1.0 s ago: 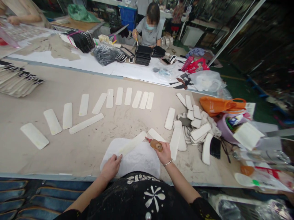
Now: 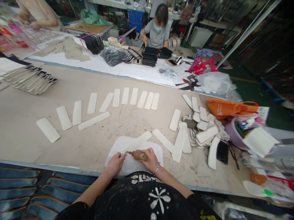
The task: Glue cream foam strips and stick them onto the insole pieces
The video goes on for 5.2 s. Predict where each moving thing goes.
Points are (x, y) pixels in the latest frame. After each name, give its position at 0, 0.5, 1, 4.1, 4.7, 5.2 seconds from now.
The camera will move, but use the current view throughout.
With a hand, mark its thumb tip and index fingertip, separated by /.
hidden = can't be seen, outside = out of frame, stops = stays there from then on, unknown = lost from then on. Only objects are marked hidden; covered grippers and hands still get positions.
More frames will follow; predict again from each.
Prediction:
amber glue bottle with red nozzle: (140, 156) (155, 152) (159, 156) hidden (183, 174) (203, 192)
long cream foam strip: (137, 142) (138, 142) (128, 128) (66, 146) (68, 144) (68, 144)
left hand: (123, 159)/(126, 154) (125, 156)/(125, 158) (116, 140)/(116, 140) (59, 168)/(63, 166) (151, 140)/(151, 138) (158, 137)/(158, 138)
right hand: (141, 160)/(141, 153) (155, 156)/(158, 149) (159, 160)/(163, 153) unknown

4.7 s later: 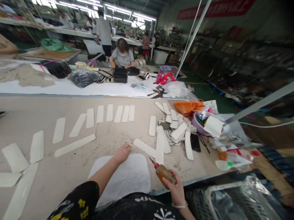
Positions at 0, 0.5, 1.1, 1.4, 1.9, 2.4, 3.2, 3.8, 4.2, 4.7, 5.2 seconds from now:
amber glue bottle with red nozzle: (164, 175) (184, 186) (164, 172) (143, 164) (130, 168) (124, 169) (137, 156) (138, 160) (139, 155) (137, 156) (143, 149)
cream foam strip: (145, 147) (147, 147) (125, 155) (123, 156) stops
left hand: (131, 152)/(131, 150) (139, 147)/(139, 148) (118, 174)/(119, 172) (114, 178)/(116, 175) (107, 181)/(112, 176) (106, 185)/(111, 177) (106, 184)/(112, 177) (107, 183)/(112, 177) (108, 181)/(111, 179) (110, 178)/(111, 180) (111, 178)/(111, 181)
right hand: (165, 178)/(170, 171) (185, 190)/(189, 185) (164, 177)/(167, 169) (143, 170)/(147, 160) (131, 173)/(132, 164) (127, 173)/(126, 165) (138, 160)/(138, 153) (140, 163)/(139, 157) (141, 159)/(141, 153) (139, 160)/(138, 154) (144, 152)/(144, 147)

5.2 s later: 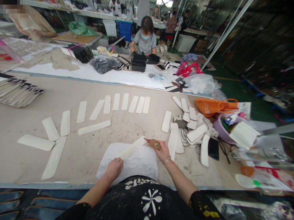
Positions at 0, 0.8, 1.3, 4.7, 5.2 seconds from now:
amber glue bottle with red nozzle: (154, 144) (134, 159) (140, 160) (149, 148) (183, 172)
cream foam strip: (133, 148) (134, 147) (134, 147) (21, 155) (21, 155)
left hand: (121, 164)/(121, 166) (121, 164)/(121, 165) (121, 164)/(121, 166) (77, 149)/(76, 150) (148, 153)/(148, 153)
right hand: (155, 147)/(156, 142) (137, 163)/(136, 155) (142, 163)/(141, 157) (151, 153)/(157, 147) (187, 178)/(190, 172)

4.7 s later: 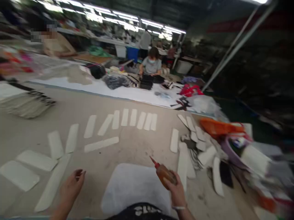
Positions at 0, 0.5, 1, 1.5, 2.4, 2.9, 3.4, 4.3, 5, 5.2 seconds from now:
amber glue bottle with red nozzle: (165, 175) (208, 211) outside outside (182, 200) (153, 191) (166, 185) (151, 192) (178, 189) (178, 189)
cream foam strip: (183, 165) (183, 165) (184, 166) (188, 168) (147, 177) (149, 174) (148, 176) stops
left hand: (85, 171)/(83, 172) (161, 180)/(160, 179) (187, 188)/(185, 186) (188, 185)/(186, 186) (128, 198)/(133, 190) (129, 198)/(134, 188) (128, 197)/(134, 188) (128, 197)/(134, 188) (130, 196)/(134, 190) (132, 194)/(134, 191)
right hand: (169, 182)/(173, 174) outside/(215, 211) outside outside (184, 207)/(185, 194) (154, 198)/(155, 187) (167, 190)/(169, 182) (154, 199)/(153, 188) (179, 193)/(181, 187) (178, 194)/(180, 186)

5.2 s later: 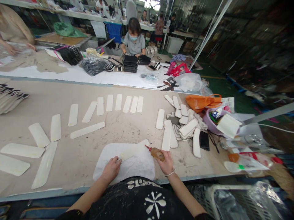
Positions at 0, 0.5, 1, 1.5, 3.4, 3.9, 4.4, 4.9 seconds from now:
amber glue bottle with red nozzle: (157, 154) (150, 155) (156, 148) (156, 154) (176, 159) (191, 171) (197, 181) (170, 169)
cream foam strip: (134, 150) (134, 150) (135, 150) (135, 150) (149, 105) stops
cream foam strip: (167, 137) (167, 137) (167, 137) (167, 137) (167, 137) (169, 139) (170, 139) (137, 143)
left hand: (119, 164)/(121, 162) (120, 163)/(120, 165) (121, 162)/(120, 164) (121, 161)/(122, 162) (155, 115)/(153, 114) (167, 148)/(166, 147) (167, 147)/(166, 149) (127, 152)/(129, 153)
right hand: (157, 157)/(159, 151) (152, 158)/(151, 152) (159, 151)/(159, 145) (157, 157)/(159, 151) (176, 162)/(180, 160) (191, 175)/(195, 174) (197, 187)/(202, 184) (170, 174)/(175, 168)

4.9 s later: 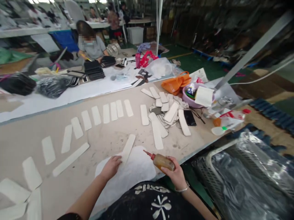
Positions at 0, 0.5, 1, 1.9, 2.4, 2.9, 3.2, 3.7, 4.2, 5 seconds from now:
amber glue bottle with red nozzle: (163, 162) (134, 163) (128, 164) (134, 153) (132, 166) (143, 144) (133, 163) (140, 142) (142, 139) (142, 146)
left hand: (119, 164)/(122, 164) (121, 175)/(123, 169) (119, 178)/(122, 170) (120, 178)/(122, 170) (120, 178)/(122, 170) (120, 174)/(123, 171) (120, 172)/(122, 174) stops
right hand: (163, 168)/(167, 159) (136, 168)/(136, 158) (132, 166)/(128, 160) (136, 155)/(135, 149) (136, 167)/(132, 161) (144, 147)/(143, 142) (137, 163)/(133, 158) (142, 144)/(141, 139) (143, 141)/(142, 136) (142, 148)/(143, 142)

